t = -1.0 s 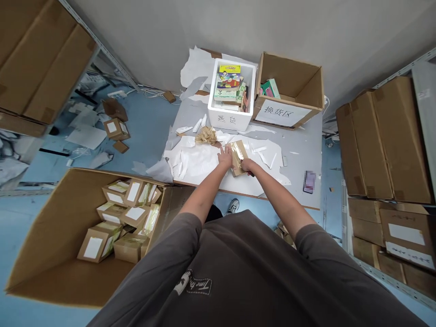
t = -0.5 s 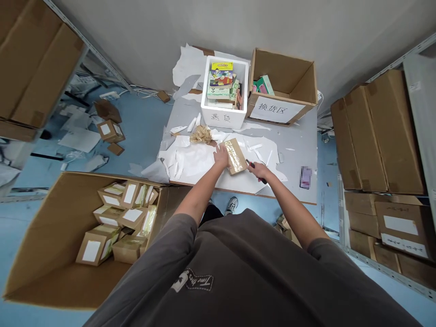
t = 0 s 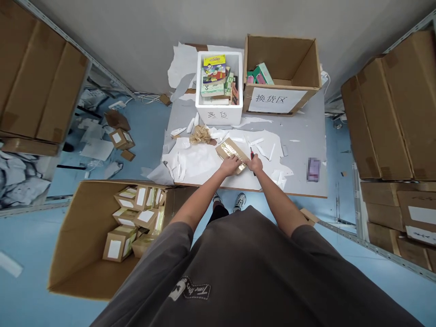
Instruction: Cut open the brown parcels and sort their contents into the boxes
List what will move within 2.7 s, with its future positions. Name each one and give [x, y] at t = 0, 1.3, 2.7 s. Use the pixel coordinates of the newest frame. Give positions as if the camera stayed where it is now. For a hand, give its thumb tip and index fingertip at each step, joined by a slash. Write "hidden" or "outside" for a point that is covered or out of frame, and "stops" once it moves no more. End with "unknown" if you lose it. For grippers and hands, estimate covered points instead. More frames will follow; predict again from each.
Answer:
small brown cardboard parcel: [232, 155] [231, 164] [231, 168]
red and black utility knife: [253, 156] [255, 185] [255, 173]
right hand: [243, 161]/[251, 158] [248, 180]/[252, 184] [253, 175]/[257, 173]

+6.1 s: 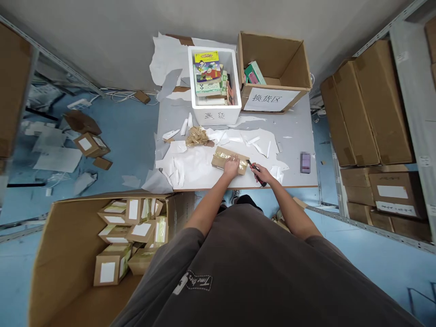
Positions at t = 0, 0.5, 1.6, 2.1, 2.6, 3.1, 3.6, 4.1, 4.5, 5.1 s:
red and black utility knife: [257, 174] [258, 170] [262, 170] [261, 169] [257, 166] [256, 165] [254, 163] [269, 161] [253, 164] [258, 166]
left hand: [238, 174]/[239, 159] [238, 174]/[238, 158] [238, 167]/[239, 154] [241, 162]/[235, 155] stops
right hand: [250, 169]/[251, 170] [253, 172]/[252, 169] [259, 169]/[257, 170] [259, 168]/[256, 168] [255, 167]/[254, 165] [254, 166]/[255, 164] [254, 165]/[254, 163] [268, 162]/[267, 161] [253, 166]/[253, 163] [259, 165]/[260, 163]

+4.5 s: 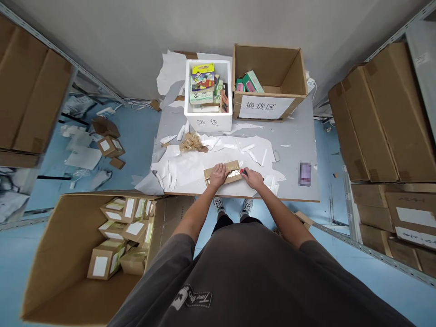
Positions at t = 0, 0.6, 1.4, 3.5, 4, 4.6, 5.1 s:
red and black utility knife: [244, 173] [248, 175] [247, 169] [265, 178] stops
left hand: [230, 171]/[227, 164] [232, 171]/[228, 165] [231, 171]/[227, 166] [201, 171]/[202, 171] [216, 187]/[217, 187] [220, 201]/[218, 191] [220, 197]/[219, 196]
right hand: [243, 174]/[244, 172] [250, 174]/[252, 172] [245, 172]/[246, 169] [226, 168]/[233, 160] [218, 177]/[225, 160] [233, 176]/[235, 168] [225, 179]/[220, 171]

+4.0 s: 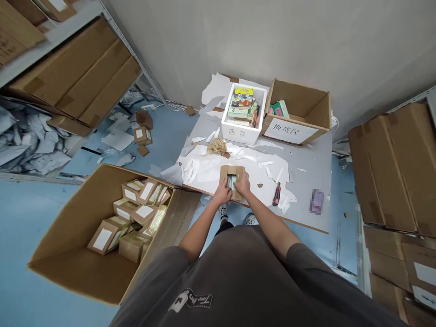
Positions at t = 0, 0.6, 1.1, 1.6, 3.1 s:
small brown cardboard parcel: [232, 182] [235, 186] [235, 184] [237, 180] [223, 173]
green and white product box: [232, 182] [232, 182] [232, 182] [232, 182] [222, 172]
left hand: [230, 190]/[231, 190] [230, 204]/[231, 195] [231, 200]/[230, 199] [233, 199]/[232, 197] [218, 190]/[220, 191]
right hand: [235, 181]/[244, 167] [249, 184]/[251, 177] [240, 185]/[237, 176] [243, 179]/[240, 166] [225, 179]/[232, 162]

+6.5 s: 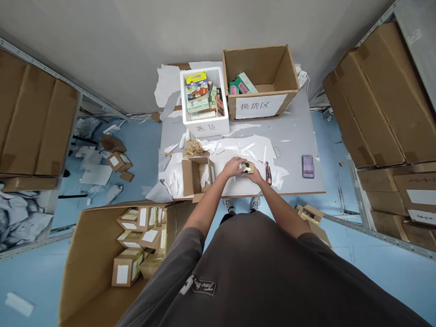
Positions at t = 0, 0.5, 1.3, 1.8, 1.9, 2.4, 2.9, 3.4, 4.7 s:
green and white product box: [246, 168] [244, 168] [242, 168] [243, 168] [244, 169] [243, 167] [243, 180] [243, 180] hidden
mint green bottle: [243, 167] [240, 167] [241, 166] [242, 166] [242, 166] [246, 150] [246, 150] [251, 147] [267, 159]
left hand: [243, 168]/[248, 162] [234, 173]/[242, 162] [242, 175]/[243, 162] [242, 175]/[243, 162] [242, 175]/[243, 162] [245, 178]/[238, 155] [255, 169]/[238, 136] [254, 173]/[240, 139] [277, 183]/[253, 151]
right hand: [240, 174]/[245, 161] [240, 174]/[245, 162] [238, 175]/[242, 168] [241, 173]/[244, 169] [242, 172]/[245, 167] [247, 146]/[258, 138] [254, 134]/[255, 128] [248, 158]/[257, 129] [272, 179]/[270, 145]

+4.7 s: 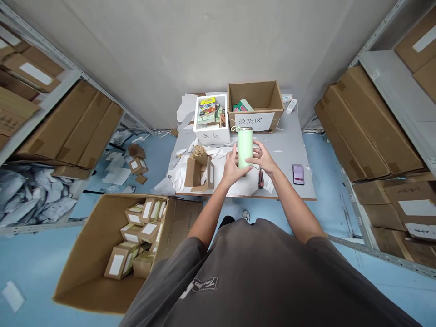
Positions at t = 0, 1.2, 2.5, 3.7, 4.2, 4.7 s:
mint green bottle: [245, 148] [239, 146] [234, 160] hidden [232, 172] hidden
left hand: [253, 167]/[235, 143] [245, 162]/[232, 141] [232, 160]/[240, 156] [235, 176]/[238, 170] [231, 172]/[232, 165] [230, 173]/[234, 169]
right hand: [245, 160]/[249, 140] [237, 153]/[243, 137] unknown

